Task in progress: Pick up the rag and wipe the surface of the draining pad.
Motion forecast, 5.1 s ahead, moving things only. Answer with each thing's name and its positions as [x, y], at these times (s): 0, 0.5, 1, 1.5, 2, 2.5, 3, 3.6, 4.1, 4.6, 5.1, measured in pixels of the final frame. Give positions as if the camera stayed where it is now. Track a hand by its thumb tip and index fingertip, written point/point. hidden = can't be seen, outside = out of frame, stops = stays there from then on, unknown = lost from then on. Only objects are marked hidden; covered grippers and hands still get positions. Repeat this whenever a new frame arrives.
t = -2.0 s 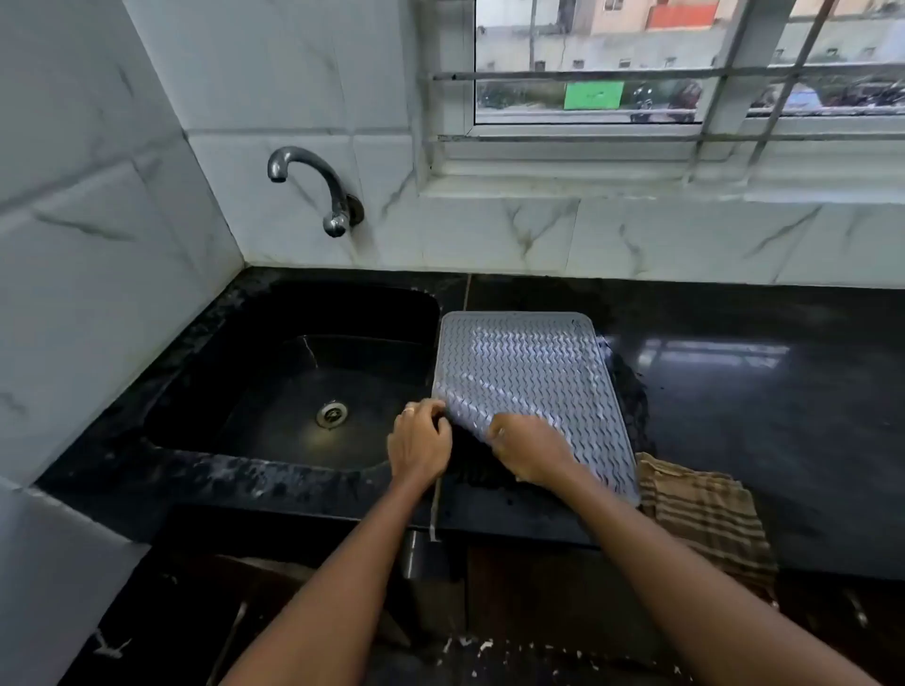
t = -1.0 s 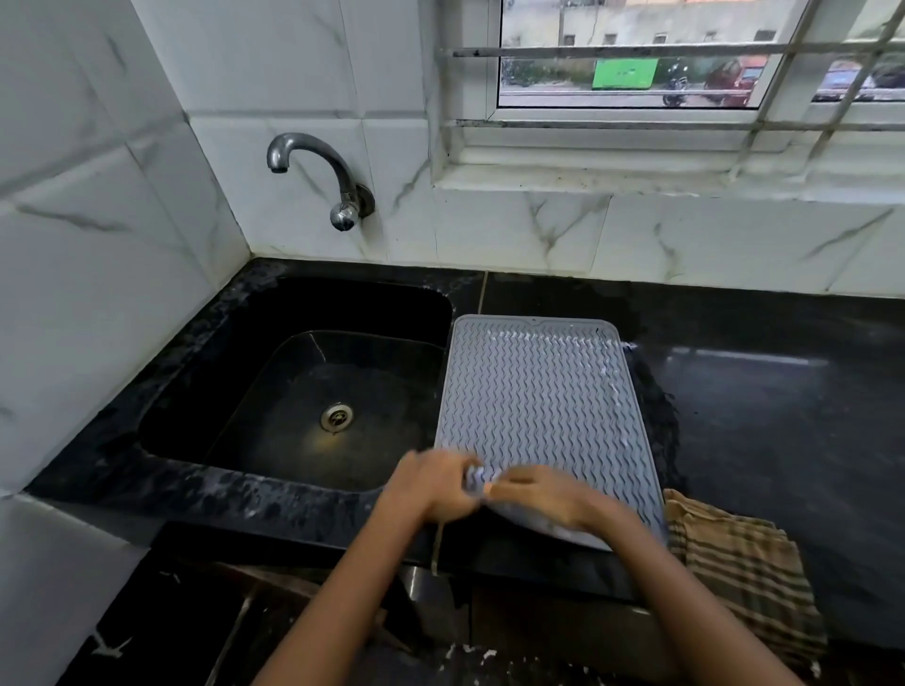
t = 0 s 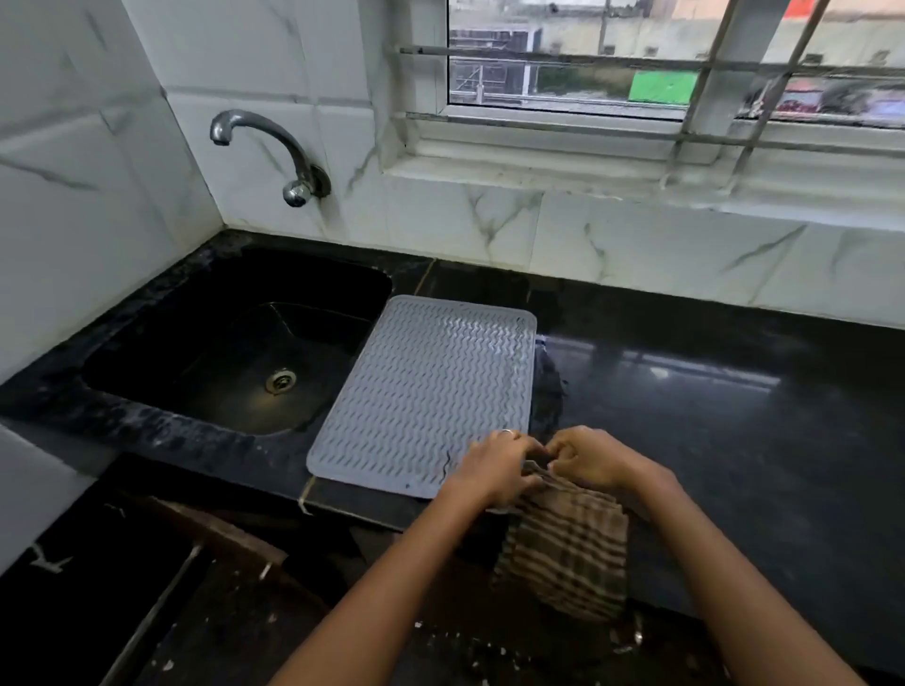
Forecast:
brown checked rag: [566, 542] [565, 550] [541, 508] [449, 349] [455, 345] [466, 341] [484, 292] [511, 301] [523, 283] [566, 284] [536, 318]
left hand: [543, 476]/[543, 445] [576, 525]/[556, 481] [529, 470]/[514, 470] [430, 366]/[450, 355] [440, 334]/[442, 305] [460, 338]/[461, 335] [453, 303]/[459, 301] [456, 319]/[446, 297] [479, 323]/[477, 300] [499, 318]/[483, 302] [517, 323]/[493, 299]
right hand: [549, 467]/[546, 463] [582, 538]/[578, 495] [554, 483]/[541, 469] [466, 370]/[462, 363] [488, 324]/[491, 309] [485, 347]/[494, 337] [484, 293]/[494, 270] [511, 309]/[494, 305] [534, 296]/[517, 286] [582, 304]/[566, 272] [538, 332]/[524, 314]

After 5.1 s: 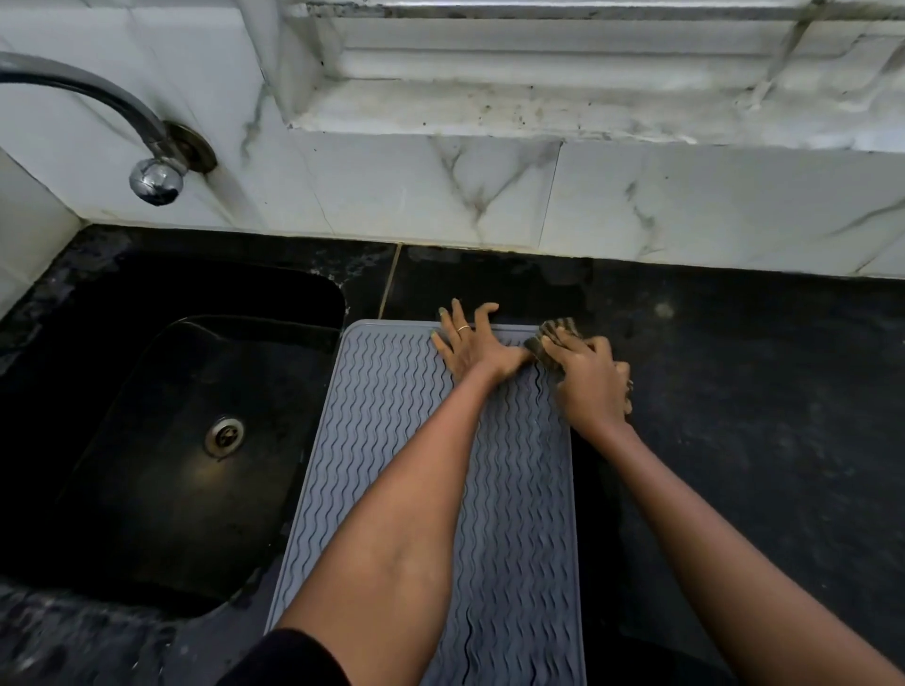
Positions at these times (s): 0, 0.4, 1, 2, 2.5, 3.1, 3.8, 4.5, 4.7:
brown checked rag: [566, 351] [580, 344] [603, 396] [619, 412] [560, 378] [547, 360] [541, 557] [532, 449] [537, 567]
left hand: [535, 349]/[494, 308] [533, 340]/[495, 306] [531, 324]/[497, 304] [546, 360]/[509, 306] [526, 376]/[508, 307] [527, 367]/[508, 309] [538, 373]/[510, 313] [534, 368]/[513, 316] [534, 366]/[514, 314]
right hand: [569, 370]/[544, 340] [595, 356]/[569, 320] [622, 408]/[604, 349] [632, 427]/[626, 366] [552, 415]/[549, 359] [556, 383]/[541, 340] [550, 617]/[532, 563] [540, 481]/[530, 435] [544, 639]/[534, 573]

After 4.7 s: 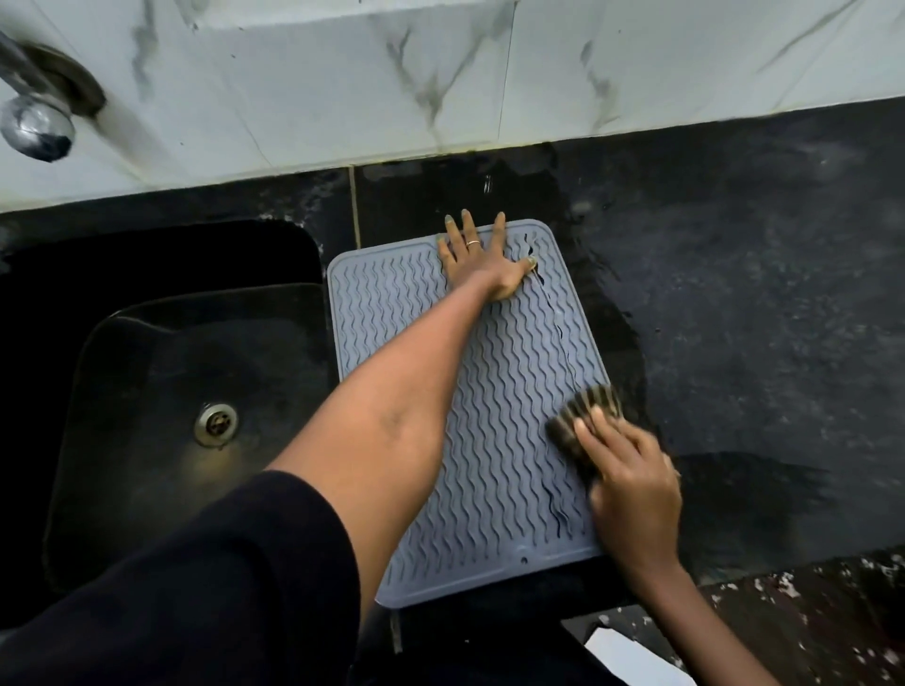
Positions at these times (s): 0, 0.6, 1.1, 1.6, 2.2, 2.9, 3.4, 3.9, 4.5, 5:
brown checked rag: [590, 424] [531, 274] [591, 424] [584, 438] [574, 408] [548, 310] [503, 248] [530, 348] [535, 347] [514, 260]
left hand: [530, 256]/[496, 212] [496, 276]/[487, 235] [504, 313]/[485, 270] [500, 401]/[476, 351] [502, 465]/[477, 409] [465, 332]/[454, 299] [456, 275]/[448, 234] [457, 276]/[448, 234] [457, 275]/[449, 231] [461, 289]/[443, 249]
right hand: [612, 478]/[590, 429] [535, 301]/[519, 269] [621, 438]/[592, 415] [591, 471]/[567, 436] [567, 438]/[553, 402] [566, 329]/[545, 290] [477, 250]/[482, 217] [505, 339]/[507, 332] [511, 367]/[499, 336] [491, 266]/[488, 239]

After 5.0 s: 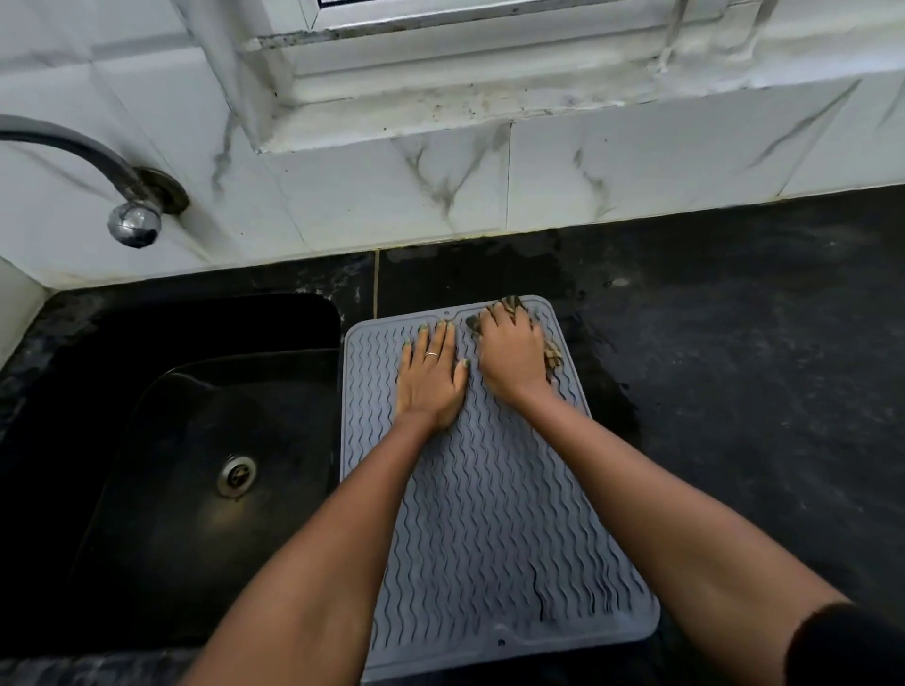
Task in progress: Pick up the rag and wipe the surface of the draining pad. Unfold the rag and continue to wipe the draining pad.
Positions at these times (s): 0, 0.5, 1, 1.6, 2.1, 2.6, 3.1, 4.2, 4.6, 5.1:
brown checked rag: [512, 331] [517, 409] [533, 469] [538, 456] [584, 616] [585, 548] [515, 525] [494, 562] [569, 532] [546, 538]
left hand: [462, 356]/[447, 320] [469, 387]/[449, 346] [470, 436]/[450, 391] [480, 503]/[458, 449] [487, 532]/[462, 475] [485, 505]/[530, 513] [498, 459]/[513, 464] [473, 416]/[492, 388] [490, 479]/[497, 446] [533, 501]/[550, 488]
right hand: [490, 336]/[489, 311] [515, 410]/[511, 396] [539, 492]/[520, 467] [541, 493]/[520, 441] [599, 662]/[562, 622] [600, 538]/[559, 526] [597, 453]/[588, 446] [510, 572]/[498, 550] [561, 525]/[516, 474] [551, 477]/[537, 414]

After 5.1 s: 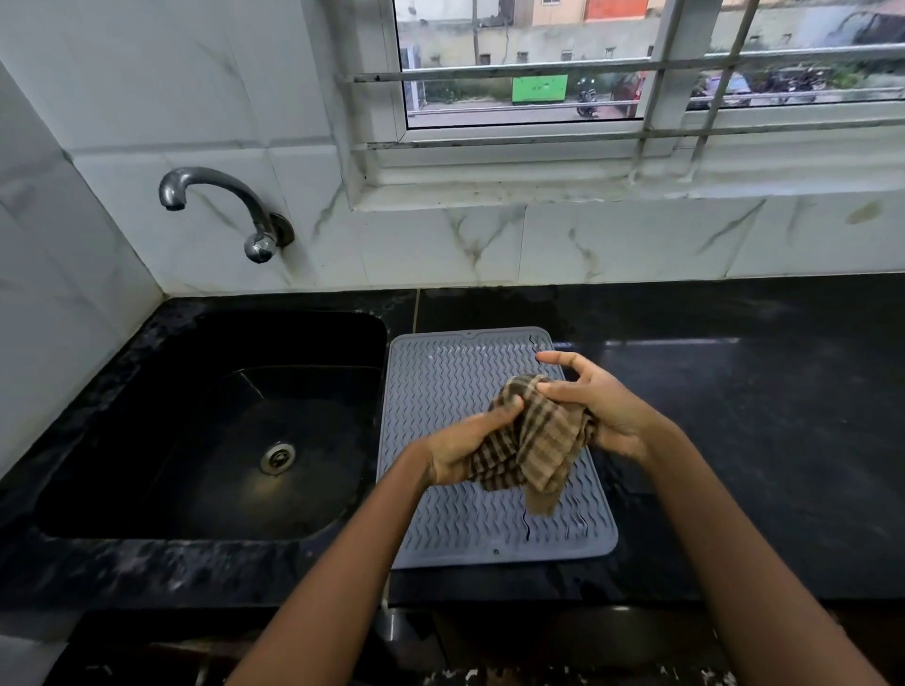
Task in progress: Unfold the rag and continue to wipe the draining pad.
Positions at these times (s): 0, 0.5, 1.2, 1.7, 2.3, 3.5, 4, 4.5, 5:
brown checked rag: [532, 440] [509, 431] [501, 340] [507, 374] [488, 378] [499, 371] [530, 507] [502, 429] [511, 435]
left hand: [524, 397]/[537, 423] [515, 362]/[520, 406] [466, 357]/[462, 333] [459, 349]/[462, 330] [458, 351]/[461, 329] [456, 405]/[448, 376] [456, 418]/[447, 387] [454, 435]/[444, 402] [455, 457]/[444, 421]
right hand: [536, 392]/[530, 361] [500, 414]/[498, 389] [476, 345]/[491, 327] [490, 371]/[482, 381] [478, 381]/[478, 377] [470, 358]/[486, 359] [483, 506]/[498, 506] [489, 430]/[477, 420] [493, 409]/[491, 421]

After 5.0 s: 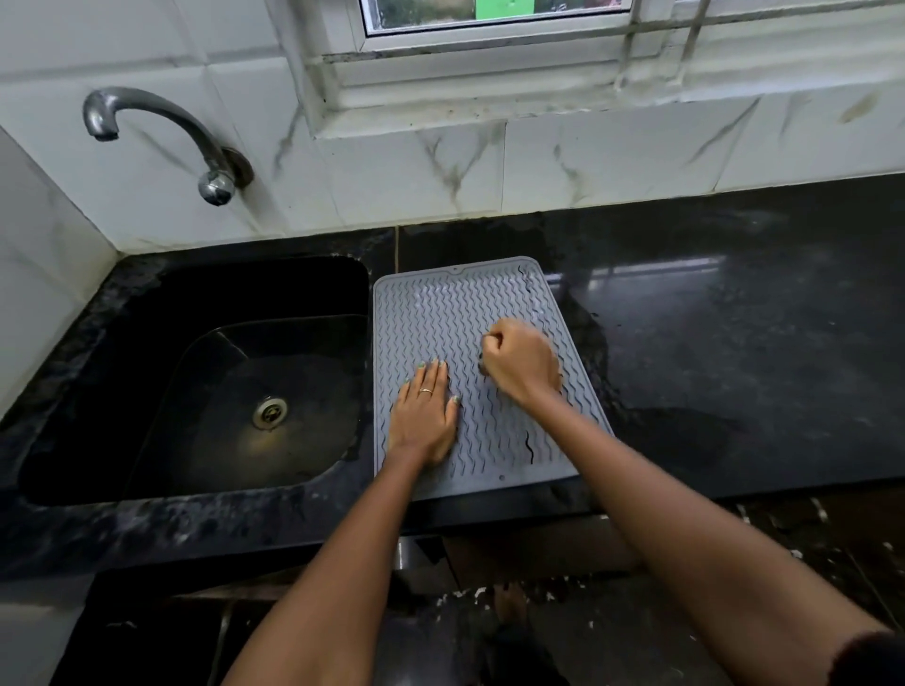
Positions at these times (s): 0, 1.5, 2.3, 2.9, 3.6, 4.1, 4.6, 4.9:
brown checked rag: [509, 362] [486, 267] [467, 301] [472, 280] [457, 267] [470, 367] [458, 317] [470, 393]
left hand: [453, 390]/[438, 357] [434, 316]/[423, 307] [426, 293]/[415, 270] [423, 293]/[414, 271] [422, 290]/[413, 270] [424, 299]/[415, 276] [423, 334]/[414, 307] [423, 344]/[416, 313]
right hand: [489, 338]/[487, 350] [474, 250]/[464, 238] [449, 313]/[445, 302] [437, 275]/[435, 265] [434, 272]/[431, 252] [452, 376]/[440, 355] [433, 323]/[430, 311] [441, 395]/[444, 390]

